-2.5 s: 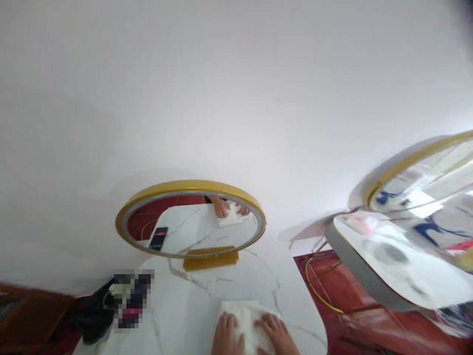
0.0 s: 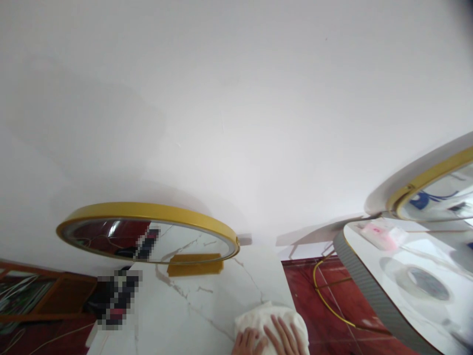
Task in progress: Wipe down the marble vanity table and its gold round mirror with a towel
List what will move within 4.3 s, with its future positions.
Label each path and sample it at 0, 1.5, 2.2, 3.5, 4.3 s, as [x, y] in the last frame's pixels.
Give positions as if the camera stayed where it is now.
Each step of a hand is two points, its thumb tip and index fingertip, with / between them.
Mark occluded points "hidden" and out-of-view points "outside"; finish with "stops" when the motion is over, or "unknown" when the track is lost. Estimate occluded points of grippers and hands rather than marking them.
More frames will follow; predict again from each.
white towel: [270, 328] [261, 354] outside outside [171, 318]
left hand: [261, 343]/[265, 335] outside/[256, 349] outside outside [155, 336]/[166, 309]
right hand: [274, 341]/[264, 323] outside/[257, 340] outside/[233, 345] outside [177, 333]/[176, 304]

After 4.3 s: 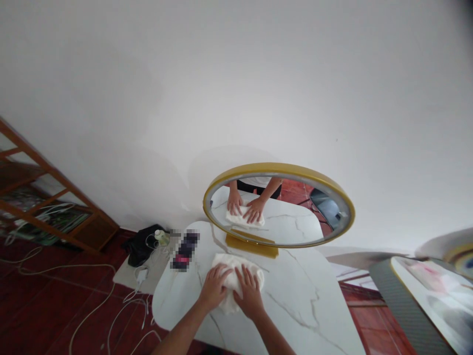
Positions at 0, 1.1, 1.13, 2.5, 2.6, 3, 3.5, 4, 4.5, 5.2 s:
white towel: [235, 279] [216, 252] [217, 251] [206, 300] [217, 302] [269, 315] [293, 324] [298, 291] [293, 282] [284, 281]
left hand: [222, 289]/[233, 271] [209, 248]/[214, 235] [209, 247]/[214, 234] [190, 317]/[195, 291] [200, 320]/[206, 292] [249, 338]/[256, 306] [232, 259]/[236, 247] [230, 257]/[234, 244] stops
right hand: [238, 293]/[238, 270] [215, 284]/[221, 252] [215, 283]/[221, 251] [230, 330]/[214, 298] [241, 334]/[225, 300] [282, 340]/[272, 310] [262, 316]/[269, 288] [281, 272]/[288, 261] [276, 264]/[279, 252] [265, 264]/[270, 253]

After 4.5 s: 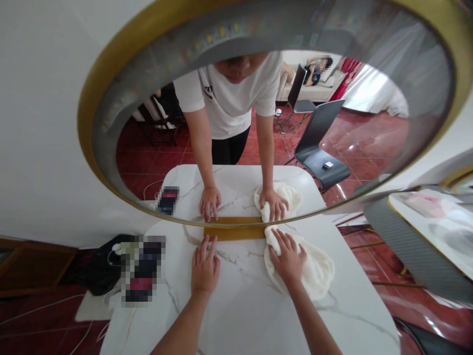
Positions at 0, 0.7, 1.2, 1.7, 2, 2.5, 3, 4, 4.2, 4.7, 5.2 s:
white towel: [299, 263] [287, 267] [252, 264] [298, 271] [265, 264] [275, 264] [297, 267] [293, 265] [292, 266] [260, 267] [274, 266]
right hand: [274, 245]/[274, 230] [261, 251]/[264, 235] [226, 256]/[227, 238] [269, 252]/[272, 236] [240, 255]/[240, 237] [250, 254]/[250, 237] [272, 246]/[274, 231] [267, 244]/[271, 228] [266, 244]/[270, 229] [233, 256]/[235, 237] [248, 253]/[251, 235]

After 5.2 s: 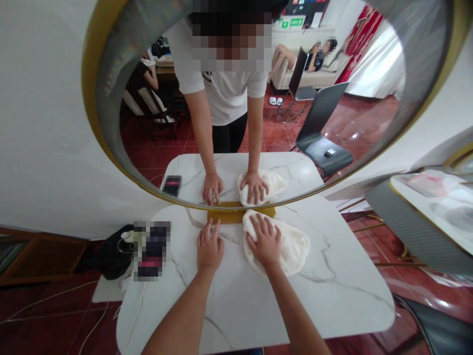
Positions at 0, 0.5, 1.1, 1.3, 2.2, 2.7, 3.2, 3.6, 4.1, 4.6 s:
white towel: [276, 244] [282, 246] [265, 248] [253, 247] [270, 249] [251, 247] [245, 247] [241, 249] [217, 251] [217, 248]
right hand: [251, 233]/[252, 217] [256, 232]/[260, 216] [237, 232]/[245, 216] [226, 240]/[230, 221] [242, 237]/[247, 220] [225, 241]/[228, 222] [259, 252]/[267, 232] [247, 266]/[261, 247] [233, 264]/[240, 244] [243, 237]/[242, 218]

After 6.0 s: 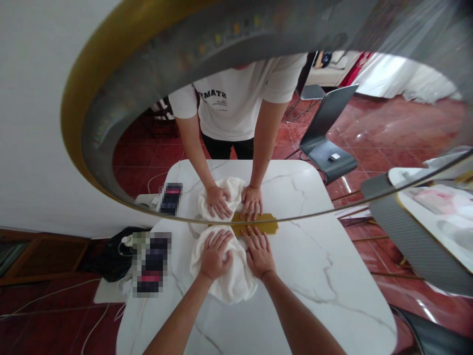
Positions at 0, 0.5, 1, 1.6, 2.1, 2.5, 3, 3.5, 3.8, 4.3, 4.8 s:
white towel: [225, 265] [225, 266] [225, 267] [221, 263] [226, 273] [225, 272] [227, 275] [227, 276] [227, 276] [260, 268] [248, 269]
left hand: [227, 251]/[233, 233] [229, 253]/[236, 238] [227, 253]/[232, 237] [222, 245]/[219, 227] [227, 257]/[229, 236] [226, 253]/[228, 233] [231, 260]/[236, 238] [231, 260]/[236, 239] [231, 259]/[236, 239] [263, 254]/[267, 233] [248, 254]/[253, 235]

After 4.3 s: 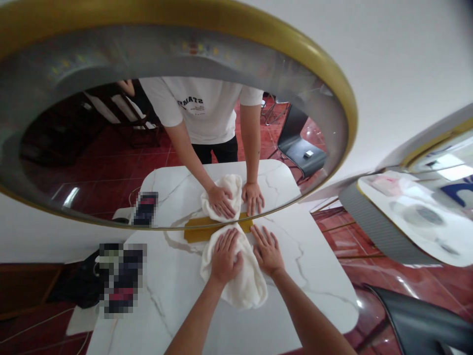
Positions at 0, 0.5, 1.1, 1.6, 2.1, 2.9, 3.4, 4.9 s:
white towel: [234, 267] [222, 271] [191, 271] [189, 269] [202, 291] [210, 285] [195, 279] [223, 273]
left hand: [237, 253]/[240, 232] [223, 255]/[226, 236] [192, 254]/[190, 237] [190, 251]/[190, 233] [204, 272]/[206, 249] [218, 266]/[224, 243] [200, 260]/[204, 239] [225, 253]/[215, 238]
right hand: [258, 246]/[253, 229] [259, 247]/[254, 229] [251, 252]/[243, 234] [231, 254]/[228, 235] [232, 254]/[227, 235] [235, 252]/[228, 235] [234, 251]/[229, 234] [238, 251]/[237, 233]

